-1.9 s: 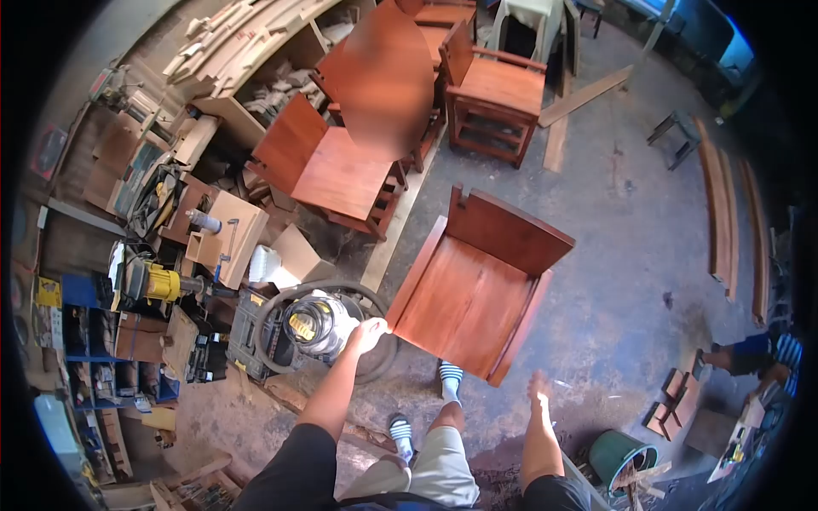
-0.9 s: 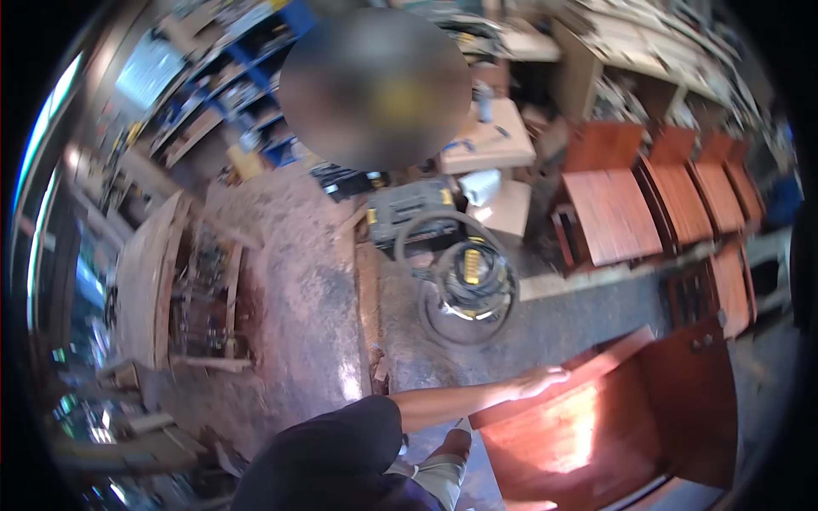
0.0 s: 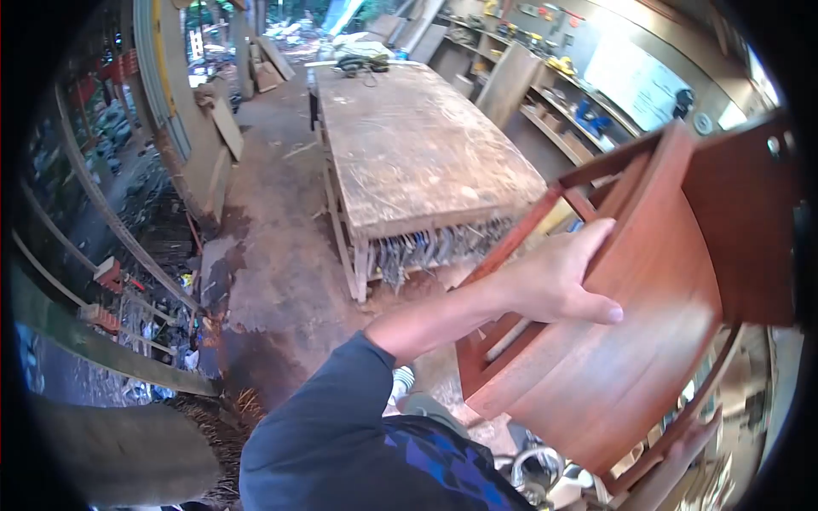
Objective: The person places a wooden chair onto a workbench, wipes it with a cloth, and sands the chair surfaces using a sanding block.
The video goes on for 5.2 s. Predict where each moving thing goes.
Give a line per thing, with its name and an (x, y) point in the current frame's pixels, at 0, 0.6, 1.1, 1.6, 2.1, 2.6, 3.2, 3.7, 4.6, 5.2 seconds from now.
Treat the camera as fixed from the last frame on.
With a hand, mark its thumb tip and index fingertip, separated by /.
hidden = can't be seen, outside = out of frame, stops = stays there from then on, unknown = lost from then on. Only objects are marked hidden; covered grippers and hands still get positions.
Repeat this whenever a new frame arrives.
red-brown wooden armchair: (626, 300) (461, 73) (426, 80) (419, 91) stops
dark sanding block: hidden hidden hidden hidden hidden hidden (701, 405) hidden hidden (575, 306)
white cloth: hidden hidden hidden hidden (689, 392) (689, 392) (689, 392) (692, 395) (546, 236) (503, 172)
left hand: (615, 320)/(603, 220) (421, 36)/(413, 32) (375, 38)/(376, 43) (398, 106)/(405, 114) (471, 251)/(469, 254) (535, 278)/(532, 280) (692, 367)/(696, 367) (694, 391)/(695, 391) (563, 232)/(562, 230) (525, 183)/(522, 174)
right hand: (722, 408)/(700, 400) (556, 53)/(547, 73) (483, 36)/(481, 56) (574, 159)/(570, 162) (587, 389)/(585, 393) (682, 387)/(683, 392) (699, 405)/(700, 409) (590, 460)/(580, 468) (619, 389)/(613, 390) (588, 311)/(586, 311)

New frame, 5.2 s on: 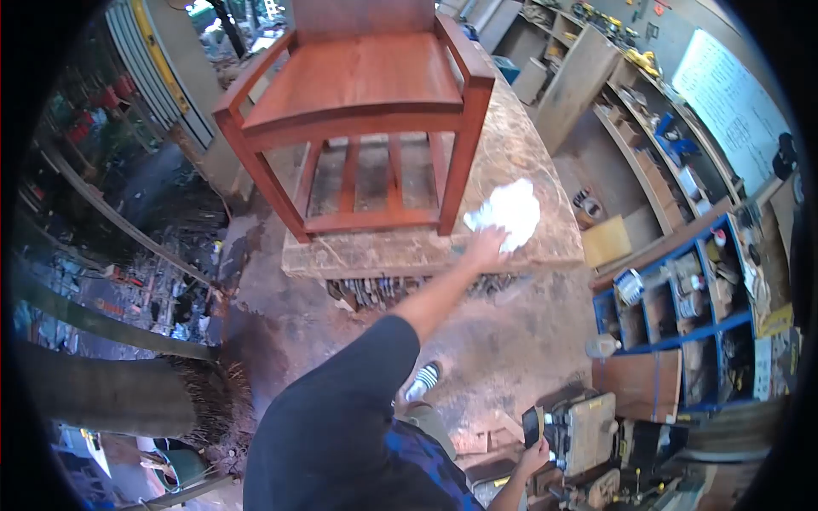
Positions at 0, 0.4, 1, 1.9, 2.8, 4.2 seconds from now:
red-brown wooden armchair: (364, 102) (364, 102) (364, 99) (368, 73) (379, 81) (375, 75)
dark sanding block: (532, 425) (507, 268) (503, 164) (489, 79) (544, 222) (524, 186)
white cloth: (511, 210) (493, 229) (493, 229) (493, 229) (493, 229) (544, 154)
left hand: (509, 248)/(508, 232) (371, 277)/(366, 274) (253, 184)/(266, 173) (250, 96)/(262, 103) (253, 83)/(258, 90) (253, 72)/(262, 84)
right hand: (541, 439)/(543, 436) (521, 281)/(513, 279) (505, 188)/(494, 183) (496, 115)/(492, 109) (551, 248)/(546, 240) (560, 135)/(549, 126)

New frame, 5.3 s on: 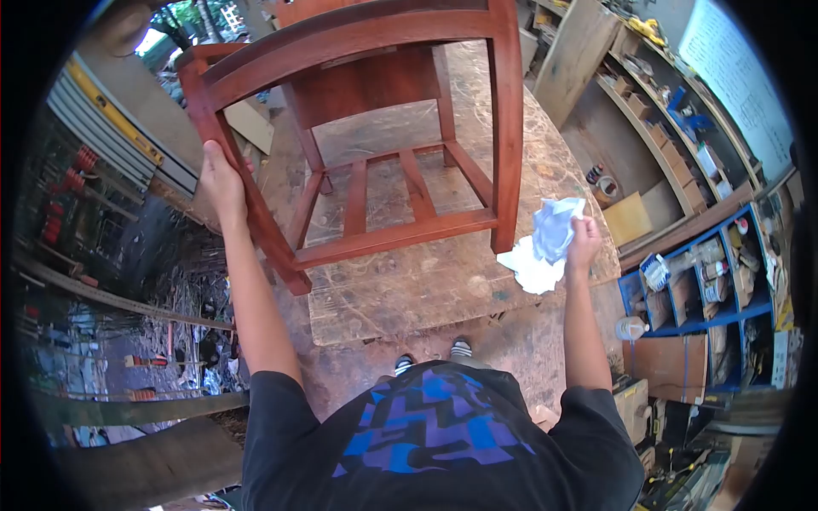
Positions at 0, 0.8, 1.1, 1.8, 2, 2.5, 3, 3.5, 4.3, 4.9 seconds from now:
red-brown wooden armchair: (371, 102) (383, 110) (364, 116) (354, 108) (369, 97) (382, 94) (377, 101) (376, 91) (379, 115) (383, 112)
dark sanding block: hidden (586, 256) (586, 261) (631, 191) (615, 93) outside outside (589, 15) (558, 253) (571, 241)
left hand: (208, 144)/(232, 147) (207, 143)/(227, 149) (223, 144)/(231, 153) (244, 144)/(222, 147) (240, 141)/(211, 144) (240, 143)/(219, 161) (241, 141)/(220, 162) (240, 130)/(220, 151) (240, 125)/(216, 145) (240, 125)/(215, 143)
right hand: (574, 217)/(571, 222) (584, 267)/(593, 270) (588, 266)/(586, 265) (636, 200)/(632, 190) (611, 103)/(605, 75) (539, 14)/outside (532, 9)/outside (573, 48)/(567, 1) (555, 274)/(557, 247) (576, 254)/(571, 241)

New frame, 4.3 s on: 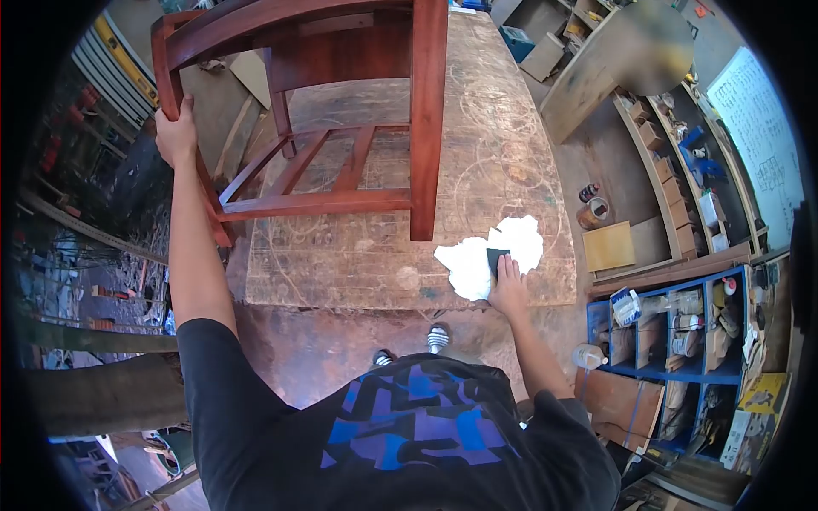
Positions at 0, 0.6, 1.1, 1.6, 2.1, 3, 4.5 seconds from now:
red-brown wooden armchair: (326, 89) (329, 87) (327, 87) (325, 79) (314, 71) stops
dark sanding block: (498, 262) (516, 254) (527, 255) (520, 230) outside outside outside
right hand: (496, 284)/(503, 256) (524, 268)/(523, 253) (530, 258)/(533, 253) (521, 232)/(516, 223) outside outside outside

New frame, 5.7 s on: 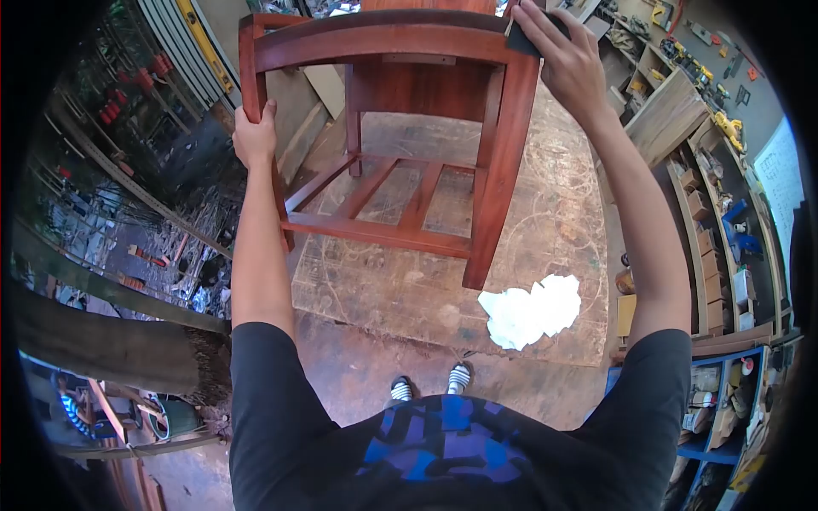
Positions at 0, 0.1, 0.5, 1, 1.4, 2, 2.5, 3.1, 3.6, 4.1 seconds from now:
dark sanding block: (532, 33) (523, 82) (534, 330) (577, 327) (552, 310) stops
white cloth: (557, 301) (557, 301) (557, 301) (557, 301) (560, 281) (596, 208) (514, 58) (500, 169) (503, 253) (517, 178)
right hand: (549, 50)/(520, 20) (533, 87)/(508, 59) (532, 333)/(536, 311) (561, 320)/(573, 309) (571, 280)/(568, 279) (621, 185)/(606, 162) (520, 29)/(555, 10) (497, 173)/(535, 143) (479, 280)/(495, 261) (535, 204)/(540, 189)

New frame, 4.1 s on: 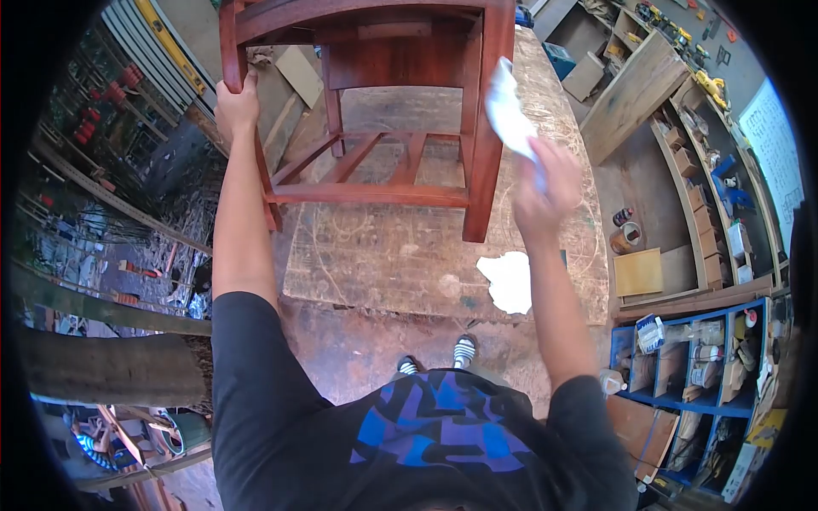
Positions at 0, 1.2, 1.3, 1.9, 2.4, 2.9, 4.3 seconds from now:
red-brown wooden armchair: (377, 83) (376, 77) (379, 78) (375, 81) (375, 81) (377, 85) (380, 101)
dark sanding block: (562, 258) (562, 258) (562, 258) (562, 258) (562, 258) (562, 258) (540, 239)
white cloth: (511, 118) (500, 247) (508, 227) (535, 6) (590, 179) (595, 270) (582, 306)
left hand: (255, 72)/(236, 86) (254, 73)/(234, 87) (254, 72)/(234, 87) (250, 82)/(233, 96) (248, 84)/(230, 99) (250, 86)/(232, 102) (220, 124)/(233, 118)
right hand: (529, 153)/(532, 137) (509, 250)/(478, 235) (517, 231)/(482, 218) (552, 13)/outside (515, 215)/(474, 202) (605, 274)/(606, 260) (563, 267)/(566, 261)

